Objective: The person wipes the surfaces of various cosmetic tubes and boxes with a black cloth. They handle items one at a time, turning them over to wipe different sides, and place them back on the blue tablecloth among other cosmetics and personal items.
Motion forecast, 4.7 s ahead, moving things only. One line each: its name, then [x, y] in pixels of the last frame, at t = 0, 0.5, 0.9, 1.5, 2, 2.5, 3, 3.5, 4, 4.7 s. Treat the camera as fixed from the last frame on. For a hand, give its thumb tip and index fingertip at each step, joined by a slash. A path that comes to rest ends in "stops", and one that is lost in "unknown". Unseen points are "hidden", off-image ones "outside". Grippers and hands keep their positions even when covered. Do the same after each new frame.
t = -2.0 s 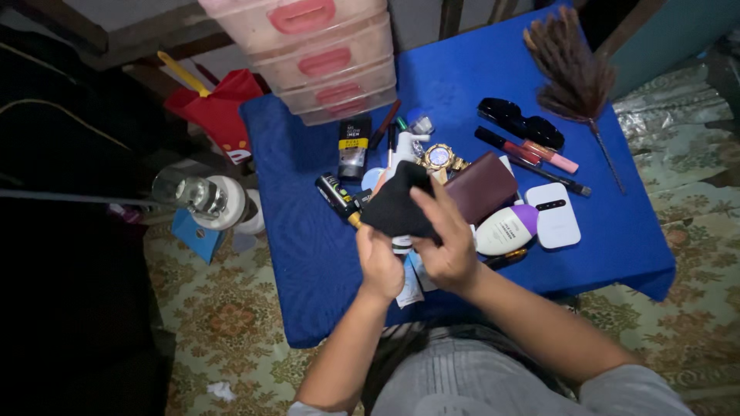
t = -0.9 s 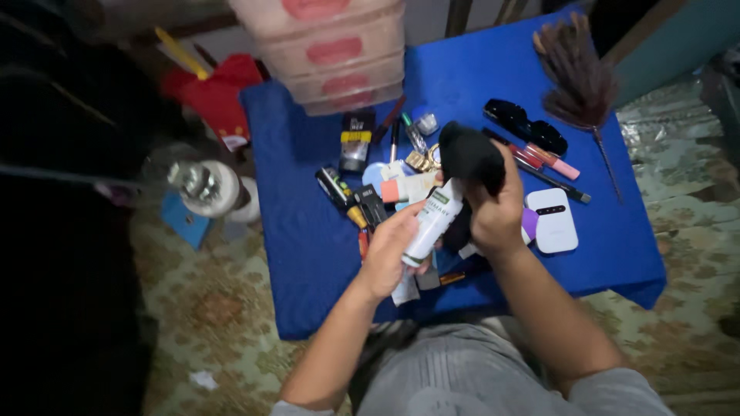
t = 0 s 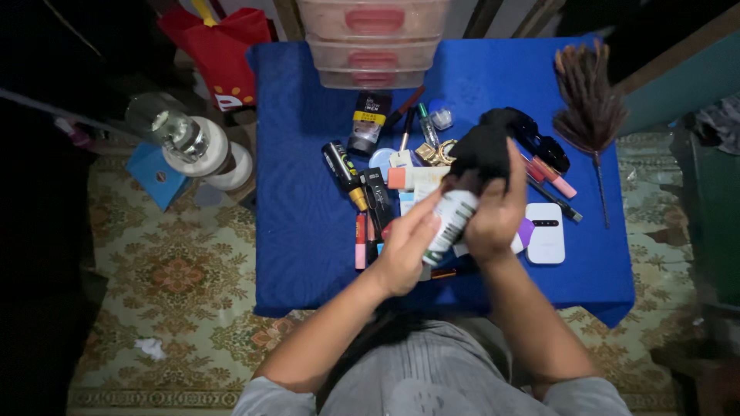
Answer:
white spray bottle with green label: [452, 217] [441, 165] [444, 195] [439, 186] [436, 182] [449, 208] [422, 180] [438, 159] [446, 203] [438, 156]
black cloth: [481, 153] [418, 210] [442, 196] [491, 183] [434, 189] [485, 151] [488, 172] [421, 199] [484, 146] [451, 176]
left hand: [432, 218]/[445, 182] [420, 196]/[430, 153] [427, 205]/[438, 168] [430, 202]/[431, 158] [411, 196]/[428, 155] [429, 216]/[449, 180] [409, 198]/[417, 164] [404, 194]/[424, 168] [431, 211]/[443, 179] [433, 190]/[426, 143]
right hand: [498, 177]/[498, 142] [444, 225]/[453, 187] [451, 213]/[469, 177] [466, 206]/[501, 167] [445, 208]/[460, 172] [491, 153]/[480, 131] [475, 193]/[500, 155] [436, 217]/[449, 180] [492, 150]/[490, 126] [456, 202]/[454, 166]

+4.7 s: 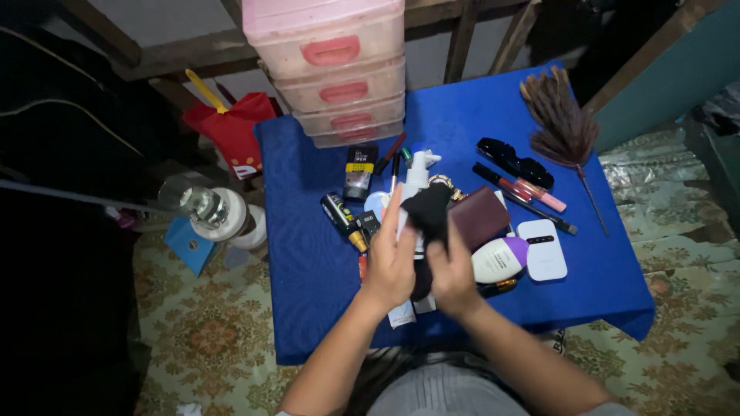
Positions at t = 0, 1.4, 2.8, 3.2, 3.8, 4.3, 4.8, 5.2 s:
white spray bottle with green label: [413, 196] [429, 236] [428, 219] [425, 241] [427, 241] [427, 234] [412, 247] [427, 244]
black cloth: [429, 213] [470, 189] [486, 194] [448, 203] [443, 185] [468, 193] [419, 210] [448, 190]
left hand: [411, 227]/[402, 186] [412, 237]/[435, 229] [429, 247]/[422, 202] [413, 241]/[420, 206] [414, 252]/[424, 216] [424, 256]/[416, 213] [399, 240]/[411, 214] [424, 264]/[420, 215]
right hand: [436, 236]/[432, 203] [458, 198]/[469, 163] [491, 196]/[504, 168] [450, 231]/[463, 193] [454, 200]/[459, 169] [469, 185]/[470, 168] [428, 236]/[435, 196] [459, 188]/[448, 171]

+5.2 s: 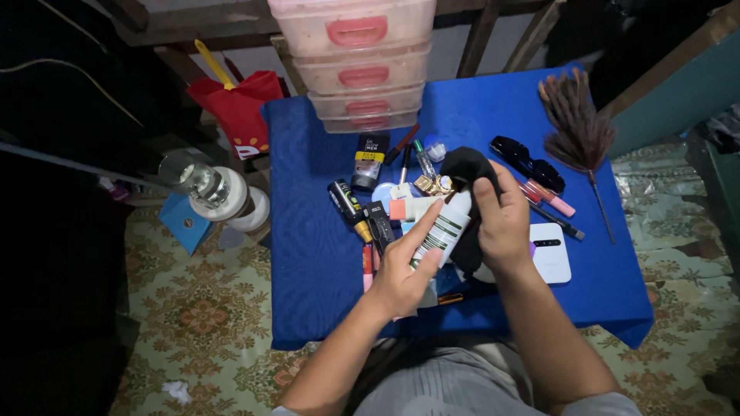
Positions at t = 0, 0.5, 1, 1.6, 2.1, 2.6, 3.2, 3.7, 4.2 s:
white spray bottle with green label: [444, 233] [432, 193] [431, 227] [419, 215] [424, 229] [443, 247] [430, 236] [443, 248] [432, 235]
black cloth: [468, 180] [417, 236] [454, 176] [430, 211] [450, 201] [459, 211] [454, 205] [473, 209] [481, 205]
left hand: [440, 254]/[438, 203] [417, 236]/[420, 186] [424, 237]/[426, 199] [411, 232]/[405, 193] [443, 250]/[414, 202] [442, 247]/[440, 216] [435, 241]/[435, 204] [448, 274]/[441, 222] [436, 255]/[427, 214]
right hand: [481, 179]/[469, 161] [423, 262]/[431, 225] [458, 196]/[468, 160] [437, 232]/[443, 195] [464, 208]/[447, 190] [463, 215]/[451, 210] [460, 225]/[467, 187] [493, 198]/[482, 187] [479, 204]/[490, 179]

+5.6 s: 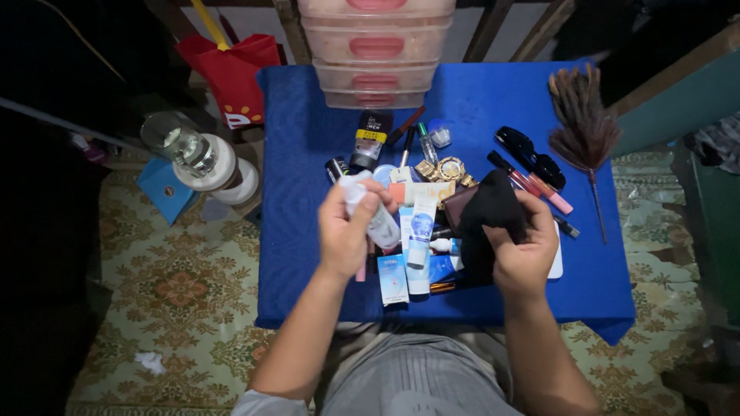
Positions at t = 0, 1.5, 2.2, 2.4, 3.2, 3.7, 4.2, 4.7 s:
white spray bottle with green label: [373, 215] [317, 206] [419, 221] [415, 246] [419, 287] [430, 329] [446, 256] [442, 225]
black cloth: [489, 217] [466, 216] [446, 204] [426, 224] [426, 239] [484, 281] [433, 251] [441, 221]
left hand: [373, 195]/[379, 189] [318, 195]/[328, 198] [423, 224]/[418, 186] [419, 232]/[420, 196] [414, 283]/[418, 244] [430, 362]/[433, 290] [439, 275]/[446, 242] [436, 242]/[434, 198]
right hand: [487, 222]/[510, 196] [467, 216]/[479, 192] [440, 227]/[459, 189] [434, 244]/[446, 205] [453, 257]/[452, 230] [479, 283]/[483, 259] [461, 270]/[459, 243] [449, 247]/[468, 216]

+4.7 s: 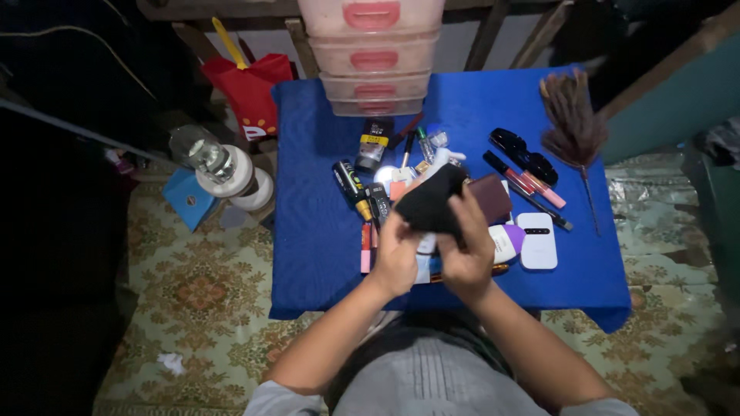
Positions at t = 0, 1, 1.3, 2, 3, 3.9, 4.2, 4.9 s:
white spray bottle with green label: [432, 206] [432, 206] [436, 244] [452, 227] [449, 233] [425, 237] [444, 222] [425, 235]
black cloth: [432, 203] [513, 177] [454, 205] [486, 180] [475, 179] [431, 201] [471, 167] [431, 203]
left hand: [427, 221]/[425, 182] [423, 231]/[425, 194] [434, 235]/[438, 235] [437, 228]/[451, 207] [434, 238]/[449, 208] [417, 224]/[431, 207] [438, 237]/[439, 197] [420, 224]/[429, 199]
right hand: [441, 228]/[456, 197] [500, 194]/[524, 170] [464, 226]/[470, 187] [481, 191]/[483, 166] [482, 186]/[482, 162] [443, 225]/[451, 193] [477, 186]/[481, 160] [446, 224]/[452, 190]

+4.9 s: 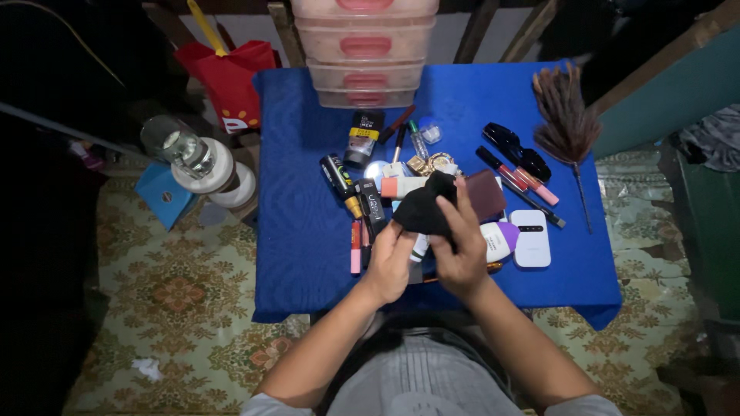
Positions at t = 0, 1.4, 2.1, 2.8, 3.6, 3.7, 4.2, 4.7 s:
white spray bottle with green label: [420, 240] [416, 220] [418, 221] [469, 194] [429, 180] [431, 178] [401, 113] [375, 123]
black cloth: [425, 208] [419, 204] [484, 218] [527, 221] [496, 200] [488, 199] [475, 193] [533, 218]
translucent plastic drawer with pink handle: [367, 97] [367, 97] [367, 97] [374, 80] [378, 125] stops
left hand: [414, 230]/[424, 204] [409, 220]/[405, 187] [404, 228]/[412, 206] [383, 96]/[364, 72] [376, 153]/[372, 137] [393, 178]/[395, 150] [365, 139]/[373, 103] [345, 128]/[356, 113]
right hand: [441, 229]/[447, 195] [431, 237]/[439, 203] [473, 228]/[469, 199] [520, 221]/[521, 203] [485, 202]/[489, 182] [479, 196]/[483, 171] [472, 182]/[467, 164] [556, 220]/[509, 200]

